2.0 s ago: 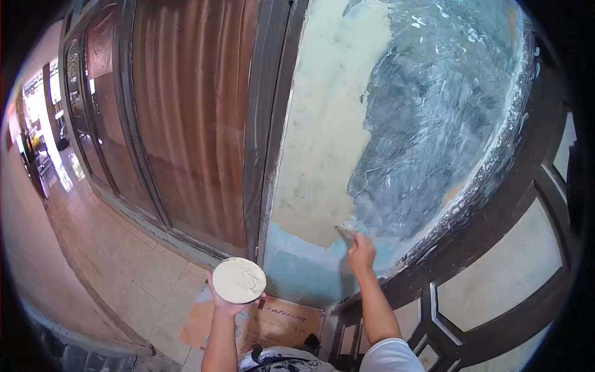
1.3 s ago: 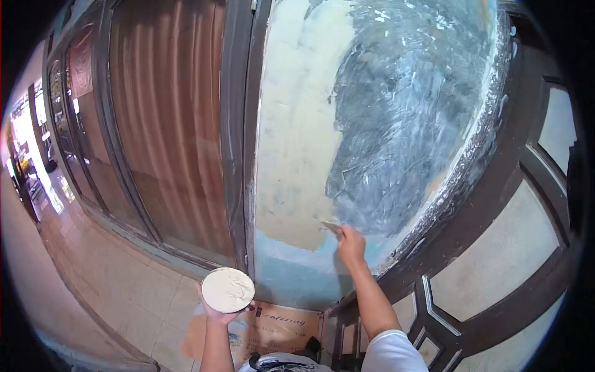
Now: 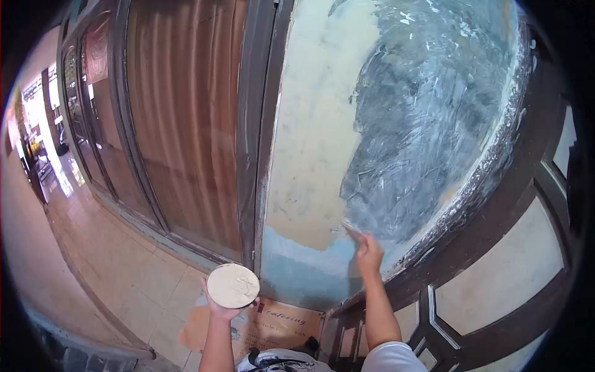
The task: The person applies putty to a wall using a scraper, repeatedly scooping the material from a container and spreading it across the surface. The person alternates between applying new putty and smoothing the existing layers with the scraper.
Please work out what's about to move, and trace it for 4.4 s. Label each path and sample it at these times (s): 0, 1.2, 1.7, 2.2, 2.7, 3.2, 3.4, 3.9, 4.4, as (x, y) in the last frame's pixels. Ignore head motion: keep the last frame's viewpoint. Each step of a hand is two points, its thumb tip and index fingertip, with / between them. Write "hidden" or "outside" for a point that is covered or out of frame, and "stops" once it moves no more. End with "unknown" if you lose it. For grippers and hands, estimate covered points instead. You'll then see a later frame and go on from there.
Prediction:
round putty container: (232, 286) (268, 295) (271, 282) (282, 278) (280, 279) (282, 282) (285, 283) (255, 281) (235, 277)
red putty scraper: (354, 232) (320, 291) (335, 271) (326, 278) (321, 277) (317, 277) (319, 277) (353, 249) (339, 246)
left hand: (200, 276)/(238, 268) (238, 274)/(276, 273) (241, 258)/(285, 264) (253, 252)/(299, 260) (251, 252)/(298, 262) (254, 255)/(298, 263) (258, 256)/(300, 263) (225, 264)/(266, 262) (202, 267)/(242, 258)
right hand: (363, 240)/(362, 235) (322, 279)/(316, 276) (340, 273)/(340, 267) (343, 293)/(332, 282) (329, 292)/(317, 285) (329, 292)/(316, 285) (328, 292)/(316, 284) (363, 257)/(361, 250) (345, 250)/(342, 245)

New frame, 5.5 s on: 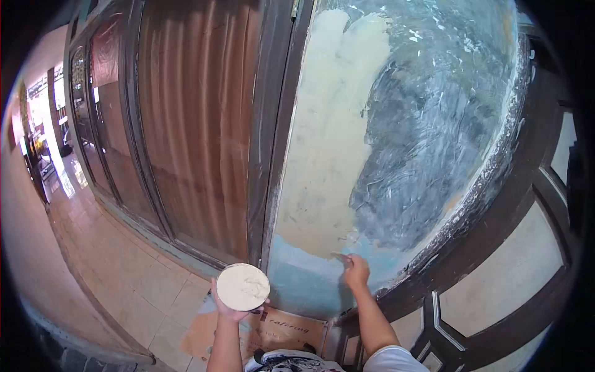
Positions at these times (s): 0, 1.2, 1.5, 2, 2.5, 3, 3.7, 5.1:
round putty container: (243, 287) (239, 294) (232, 295) (232, 294) (231, 295) (231, 296) (259, 293) (281, 284)
red putty scraper: (342, 259) (337, 256) (335, 262) (344, 261) (354, 244) (352, 247) (317, 276) (320, 288)
left hand: (212, 276)/(249, 269) (207, 283)/(247, 276) (201, 285)/(239, 277) (201, 284)/(239, 275) (200, 286)/(235, 276) (199, 287)/(233, 275) (222, 274)/(271, 272) (249, 259)/(296, 269)
right hand: (351, 258)/(351, 254) (345, 262)/(341, 258) (345, 261)/(343, 257) (350, 266)/(348, 259) (361, 249)/(357, 244) (360, 253)/(359, 247) (319, 266)/(312, 260) (332, 301)/(319, 289)

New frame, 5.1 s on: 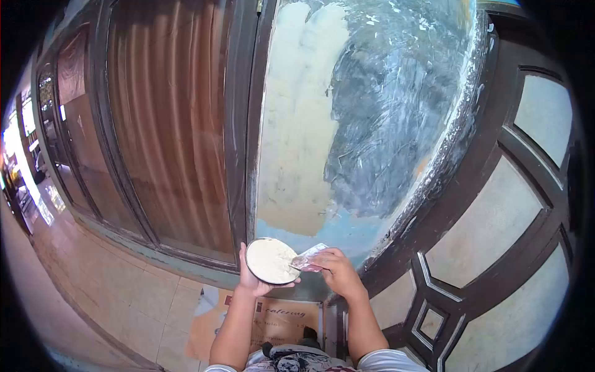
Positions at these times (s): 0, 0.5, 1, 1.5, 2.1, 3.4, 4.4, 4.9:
round putty container: (273, 261) (276, 265) (280, 273) (255, 269) (262, 266) (261, 265) (252, 269) (256, 265)
red putty scraper: (311, 259) (310, 258) (324, 247) (333, 217) (328, 223) (327, 226) (333, 212) (341, 202)
left hand: (239, 242)/(285, 244) (244, 245)/(289, 249) (247, 256)/(286, 253) (222, 259)/(263, 250) (228, 258)/(269, 248) (226, 257)/(266, 246) (218, 262)/(254, 247) (222, 257)/(260, 244)
right hand: (324, 269)/(310, 260) (324, 270)/(311, 259) (337, 257)/(333, 248) (341, 217)/(340, 214) (338, 220)/(338, 217) (331, 227)/(329, 224) (341, 214)/(341, 210) (347, 206)/(347, 200)

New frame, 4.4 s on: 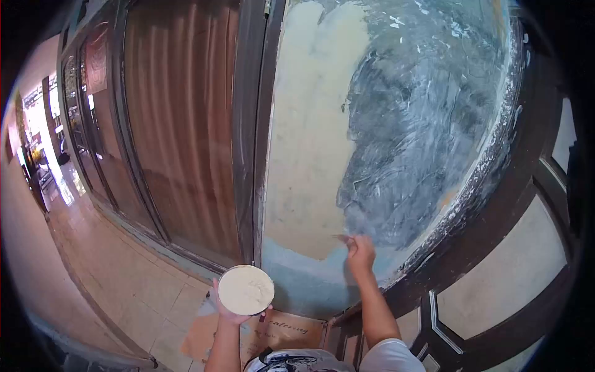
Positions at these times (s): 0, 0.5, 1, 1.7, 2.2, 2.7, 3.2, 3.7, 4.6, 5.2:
round putty container: (245, 290) (249, 287) (244, 286) (259, 264) (260, 254) (274, 254) (269, 259) (248, 260) (244, 259) (243, 263)
red putty scraper: (344, 239) (353, 230) (350, 229) (341, 223) (324, 261) (332, 262) (351, 217) (333, 232) (345, 223) (345, 218)
left hand: (211, 278)/(251, 269) (216, 274)/(256, 266) (209, 273)/(251, 264) (215, 246)/(271, 240) (207, 230)/(269, 223) (225, 232)/(282, 226) (225, 240)/(281, 236) (204, 245)/(259, 238) (202, 245)/(254, 237) (200, 249)/(252, 241)
right hand: (352, 242)/(353, 238) (359, 235)/(360, 229) (359, 234)/(359, 227) (361, 236)/(351, 228) (330, 289)/(320, 285) (342, 286)/(331, 283) (363, 227)/(360, 219) (343, 232)/(343, 227) (353, 224)/(355, 222) (353, 220)/(355, 219)

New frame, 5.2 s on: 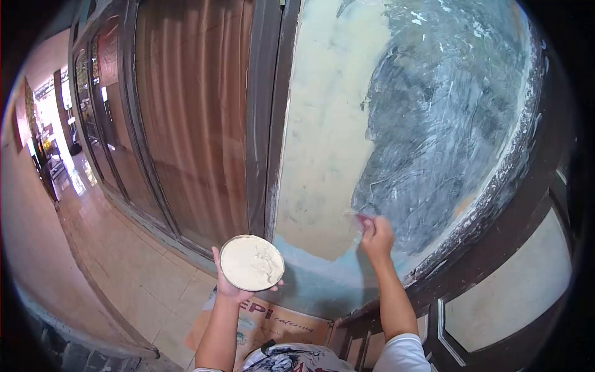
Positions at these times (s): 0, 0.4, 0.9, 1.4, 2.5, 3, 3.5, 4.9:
round putty container: (252, 263) (248, 265) (247, 266) (244, 268) (246, 271) (244, 273) (250, 276) (277, 267)
red putty scraper: (360, 220) (365, 214) (367, 219) (349, 231) (376, 218) (367, 231) (355, 242) (331, 278)
left hand: (208, 247)/(262, 241) (207, 250)/(261, 244) (206, 250)/(256, 244) (204, 253)/(253, 246) (206, 257)/(256, 250) (204, 260)/(254, 252) (210, 261)/(259, 254) (244, 239)/(295, 251)
right hand: (368, 223)/(369, 222) (372, 219)/(374, 217) (377, 221)/(380, 219) (358, 232)/(361, 231) (382, 222)/(385, 219) (375, 233)/(378, 230) (367, 241)/(369, 238) (350, 290)/(339, 281)

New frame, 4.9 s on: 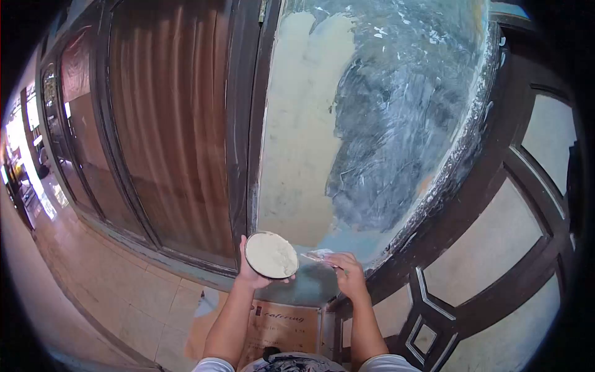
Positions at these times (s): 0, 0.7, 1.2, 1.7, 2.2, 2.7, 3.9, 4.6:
round putty container: (271, 255) (279, 267) (301, 269) (332, 273) (282, 261) (261, 258) stops
red putty scraper: (319, 258) (320, 275) (336, 273) (365, 264) (367, 219) (339, 190) (335, 194) (332, 197)
left hand: (238, 234)/(284, 238) (249, 242)/(295, 251) (271, 245)/(315, 252) (298, 255)/(341, 252) (247, 254)/(287, 240) (226, 254)/(263, 237) stops
right hand: (337, 266)/(327, 259) (333, 290)/(317, 281) (352, 286)/(341, 278) (374, 270)/(370, 264) (373, 215)/(377, 207) (337, 190)/(346, 179) (335, 189)/(343, 181) (329, 196)/(337, 185)

